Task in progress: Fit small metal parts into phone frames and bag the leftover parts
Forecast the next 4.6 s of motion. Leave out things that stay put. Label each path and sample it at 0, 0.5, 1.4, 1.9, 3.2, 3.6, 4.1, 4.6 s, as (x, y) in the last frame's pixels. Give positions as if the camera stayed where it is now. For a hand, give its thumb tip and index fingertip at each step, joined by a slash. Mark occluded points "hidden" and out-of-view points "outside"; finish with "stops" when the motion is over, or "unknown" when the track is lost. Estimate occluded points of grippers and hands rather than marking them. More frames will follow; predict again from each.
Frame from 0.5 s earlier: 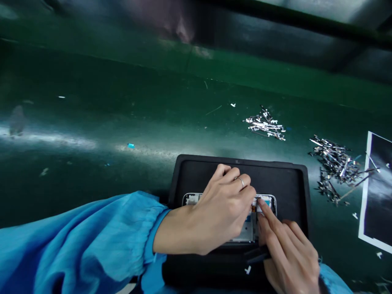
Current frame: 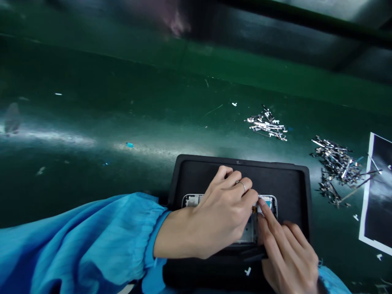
left hand: (247, 199)/(244, 211) (245, 205)/(242, 216) (246, 204)/(244, 218) (247, 203)/(245, 216) (245, 200)/(251, 197) (251, 209)/(249, 202) (244, 192)/(241, 199) (242, 192)/(241, 202)
right hand: (272, 241)/(255, 220) (275, 244)/(258, 223) (274, 238)/(256, 219) (272, 243)/(256, 220) (276, 239)/(257, 218) (274, 236)/(256, 216) (276, 234)/(255, 215) (274, 233)/(253, 211)

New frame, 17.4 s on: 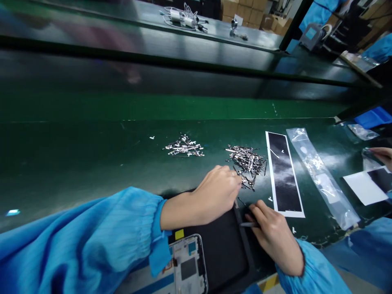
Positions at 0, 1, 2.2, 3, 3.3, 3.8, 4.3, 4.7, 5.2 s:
black tweezers: (251, 225) (292, 222) outside outside (242, 291) (214, 281) outside outside outside
small thin metal strip: (240, 181) (262, 206) (279, 266) (200, 261) (178, 266) (171, 249) hidden hidden hidden
left hand: (241, 185)/(237, 194) (263, 208)/(263, 218) outside/(290, 283) (189, 263)/(198, 275) (141, 293)/(176, 264) (166, 249)/(167, 267) (165, 247)/(163, 266) (164, 246)/(160, 269) (158, 252)/(162, 267)
right hand: (256, 214)/(249, 221) (258, 212)/(258, 223) (302, 275)/(295, 281) (211, 278)/outside (192, 264)/(183, 279) (200, 254)/(189, 250) (214, 289)/(201, 257) (193, 286)/(176, 276) (195, 288)/(181, 270)

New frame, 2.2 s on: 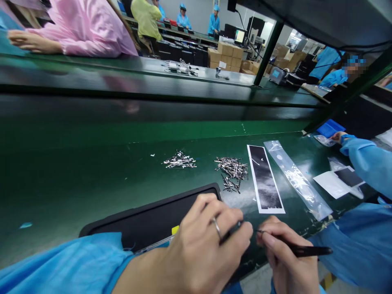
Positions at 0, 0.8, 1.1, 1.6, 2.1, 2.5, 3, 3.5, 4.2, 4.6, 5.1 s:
black tweezers: (297, 247) (224, 239) (214, 221) (201, 243) (215, 270) outside outside outside outside outside outside
small thin metal strip: (246, 226) (190, 225) (176, 225) (168, 236) hidden hidden hidden hidden hidden hidden hidden
left hand: (244, 235)/(250, 231) (183, 227)/(190, 240) (154, 233)/(174, 230) (164, 235)/(164, 252) (163, 239)/(160, 259) (161, 238)/(157, 260) (157, 244)/(159, 259) (156, 251)/(161, 258) (158, 247)/(169, 247) (148, 260)/(163, 259) (156, 237)/(148, 265)
right hand: (265, 234)/(260, 240) (198, 232)/(192, 239) (185, 224)/(179, 233) (191, 233)/(183, 229) (203, 267)/(193, 243) (186, 272)/(171, 264) (188, 275)/(176, 263) (189, 272)/(177, 258) (188, 272)/(175, 255) (185, 278)/(176, 256) (183, 274)/(171, 260)

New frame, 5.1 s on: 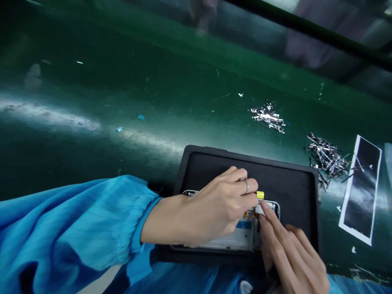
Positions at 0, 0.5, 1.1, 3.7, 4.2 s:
black plastic tray: (246, 208) (246, 208) (246, 208) (63, 119) (118, 91)
silver phone frame with yellow tab: (228, 223) (228, 223) (228, 223) (94, 134) hidden
left hand: (249, 195)/(240, 216) (243, 202)/(243, 212) (243, 205)/(241, 215) outside unknown
right hand: (268, 243)/(256, 222) (271, 253)/(251, 222) (269, 250)/(253, 218) unknown

